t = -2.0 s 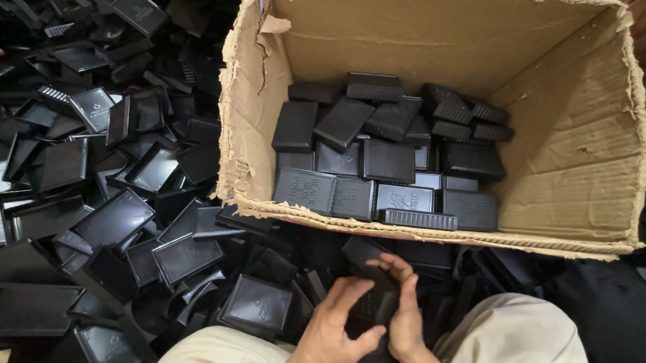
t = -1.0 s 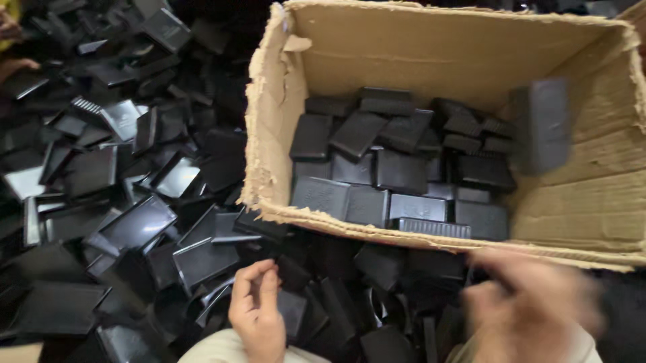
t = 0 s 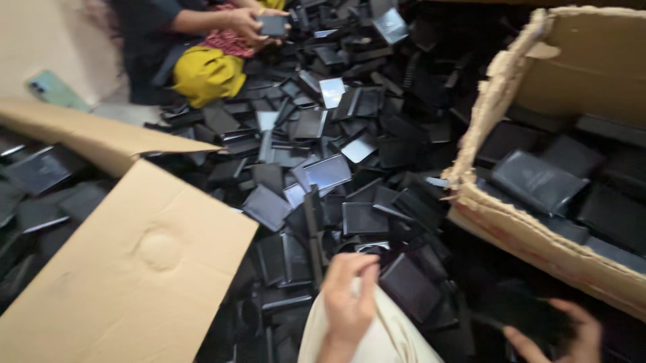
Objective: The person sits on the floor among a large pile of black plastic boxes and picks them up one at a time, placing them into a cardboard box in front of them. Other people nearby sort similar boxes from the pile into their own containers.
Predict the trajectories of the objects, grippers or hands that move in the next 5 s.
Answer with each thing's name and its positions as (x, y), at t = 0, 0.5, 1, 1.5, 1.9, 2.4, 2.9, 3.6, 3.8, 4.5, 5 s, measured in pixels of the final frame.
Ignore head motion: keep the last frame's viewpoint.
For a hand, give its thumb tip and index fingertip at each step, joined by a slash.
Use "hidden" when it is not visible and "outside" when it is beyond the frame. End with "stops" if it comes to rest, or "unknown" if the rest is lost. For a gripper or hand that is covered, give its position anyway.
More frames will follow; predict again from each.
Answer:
black plastic box: (525, 315) (508, 306) (511, 306) (509, 311) (531, 314) (514, 333) (533, 354) outside outside outside outside
black plastic box: hidden hidden hidden hidden hidden hidden hidden hidden (433, 271) (475, 285) (493, 325)
left hand: (369, 267)/(369, 262) (262, 322)/(240, 309) (293, 309)/(278, 301) (300, 350)/(293, 316) (360, 252)/(325, 226) (488, 330)/(482, 295) outside/(500, 338) (427, 289)/(410, 251) (404, 271)/(407, 244) (439, 297)/(443, 288) (469, 353)/(488, 313)
right hand: (509, 324)/(557, 303) (515, 310)/(541, 289) (516, 304)/(542, 287) (517, 311)/(549, 299) (520, 332)/(571, 303) (560, 349)/(505, 305) (575, 351)/(519, 314) (520, 352)/(559, 331) (437, 346)/(454, 333) (498, 361)/(516, 305) (531, 344)/(543, 296)

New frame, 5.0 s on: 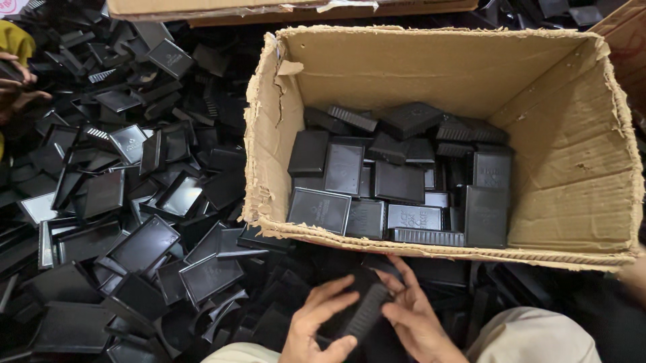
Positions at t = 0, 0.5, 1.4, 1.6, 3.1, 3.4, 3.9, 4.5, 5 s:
black plastic box: (358, 306) (365, 303) (383, 298) (369, 301) (458, 178) stops
black plastic box: hidden hidden hidden hidden hidden (323, 318) (367, 316) (371, 300) (378, 286)
left hand: (350, 343)/(352, 297) (353, 341)/(357, 306) (368, 348)/(359, 299) (343, 313)/(336, 292) (317, 322)/(323, 307) (314, 302)/(314, 290) (369, 315)/(356, 279) (374, 332)/(365, 283) (363, 308)/(352, 280)
right hand: (389, 304)/(389, 255) (397, 304)/(388, 254) (420, 291)/(408, 263) (390, 307)/(384, 278) (346, 324)/(347, 316) (345, 326)/(347, 317) (389, 325)/(384, 278) (399, 324)/(399, 279) (400, 296)/(399, 262)

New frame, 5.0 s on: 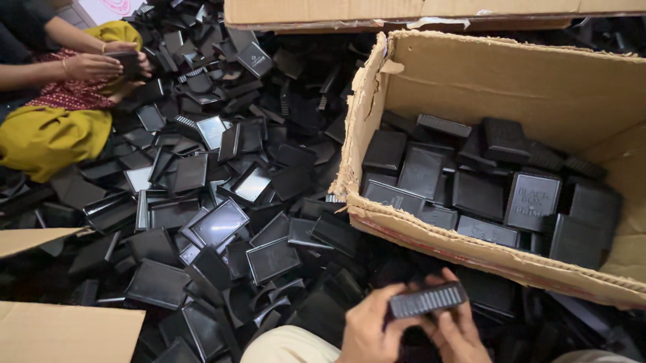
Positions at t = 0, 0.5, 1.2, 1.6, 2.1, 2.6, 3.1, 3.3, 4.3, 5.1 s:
black plastic box: (428, 300) (576, 144) (422, 203) stops
black plastic box lid: hidden hidden hidden hidden hidden (278, 247) (308, 295) stops
black plastic box: hidden hidden hidden hidden hidden (390, 329) (408, 322) (424, 318) (412, 326) (639, 301)
left hand: (410, 319)/(403, 289) (346, 273)/(336, 259) (327, 275)/(326, 267) (330, 270)/(324, 269) (340, 220)/(340, 198) (265, 267)/(250, 254) (426, 331)/(386, 281) outside/(380, 312) (417, 356)/(403, 299) (341, 287)/(343, 267)
right hand: (446, 315)/(447, 280) (535, 290)/(581, 275) (399, 356)/(396, 328) outside outside/(343, 354) (410, 361)/(412, 292) (432, 339)/(411, 291) (451, 321)/(434, 278) (434, 340)/(428, 290) (560, 315)/(610, 276)

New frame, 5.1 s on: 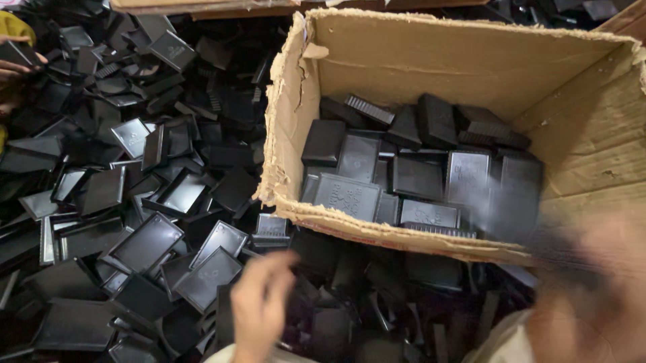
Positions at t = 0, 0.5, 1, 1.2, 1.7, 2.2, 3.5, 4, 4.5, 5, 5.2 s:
black plastic box: (560, 257) (525, 128) (520, 127) (520, 127) (520, 127) (520, 127) (520, 127) hidden hidden hidden hidden
black plastic box: hidden hidden (344, 317) (325, 298) (331, 305) (349, 295) (376, 301) (530, 130) (523, 153) stops
black plastic box: hidden hidden hidden hidden hidden hidden hidden hidden (305, 290) (363, 309) (367, 310)
left hand: (295, 286)/(295, 265) (279, 248)/(279, 237) (316, 309)/(316, 281) (306, 296)/(303, 268) (306, 298)/(307, 277) (340, 305)/(334, 278) (334, 314)/(324, 285) (249, 215)/(230, 203) (269, 253)/(238, 240) (374, 347)/(355, 300) (376, 352)/(359, 302)
right hand: (494, 285)/(532, 242) (319, 279)/(327, 262) (372, 307)/(376, 261) (357, 337)/(349, 306) (361, 310)/(358, 296) (362, 315)/(367, 268) (422, 299)/(422, 270) (293, 303)/(291, 259) (326, 319)/(333, 288) (381, 339)/(382, 269) (387, 337)/(390, 270)

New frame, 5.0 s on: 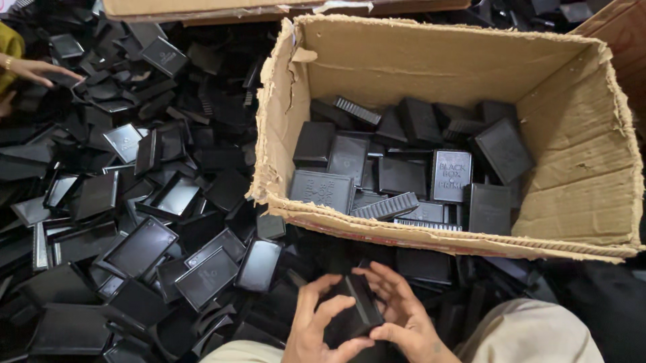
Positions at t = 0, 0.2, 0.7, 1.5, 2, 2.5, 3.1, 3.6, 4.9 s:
black plastic box: (355, 306) (359, 306) (405, 302) (543, 136) (500, 123) (500, 123) (500, 123) (500, 123) hidden
black plastic box: hidden hidden hidden (228, 247) (218, 235) (297, 272) (342, 290) (364, 285) (509, 111)
left hand: (367, 343)/(348, 298) (369, 348)/(352, 300) (320, 315)/(310, 280) (235, 240)/(217, 244) (231, 244)/(227, 237) (294, 297)/(291, 259) (339, 333)/(342, 284) (361, 325)/(349, 277) (269, 257)/(234, 237)
right hand: (374, 336)/(374, 267) (380, 333)/(382, 268) (423, 310)/(429, 276) (307, 270)/(321, 241) (314, 309)/(281, 268) (336, 305)/(331, 247) (375, 319)/(373, 258) (394, 291)/(383, 255) (357, 282)/(355, 261)

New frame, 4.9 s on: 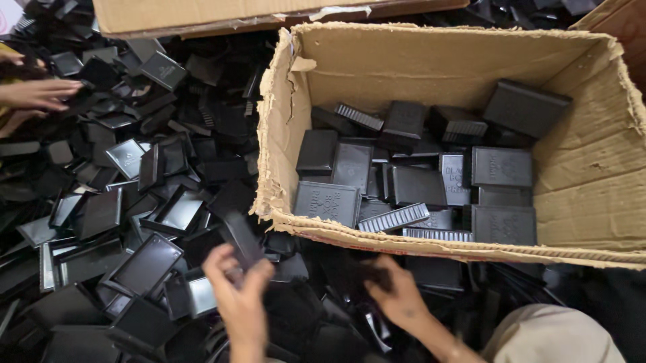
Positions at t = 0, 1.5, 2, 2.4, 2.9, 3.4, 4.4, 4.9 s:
black plastic box: (243, 242) (443, 157) (385, 105) stops
black plastic box: hidden hidden hidden (350, 292) (351, 300) (369, 306) (395, 141) (395, 141)
left hand: (274, 268)/(239, 249) (283, 292)/(269, 269) (241, 245)/(226, 239) (256, 301)/(242, 267) (356, 347)/(341, 287) (366, 349)/(354, 298) (275, 250)/(269, 252) (310, 263)/(304, 260)
right hand: (365, 289)/(361, 267) (444, 268)/(467, 235) (337, 299)/(349, 267) (355, 322)/(351, 270) (383, 327)/(381, 262) (390, 310)/(391, 259) (354, 320)/(336, 284) (358, 309)/(350, 296)

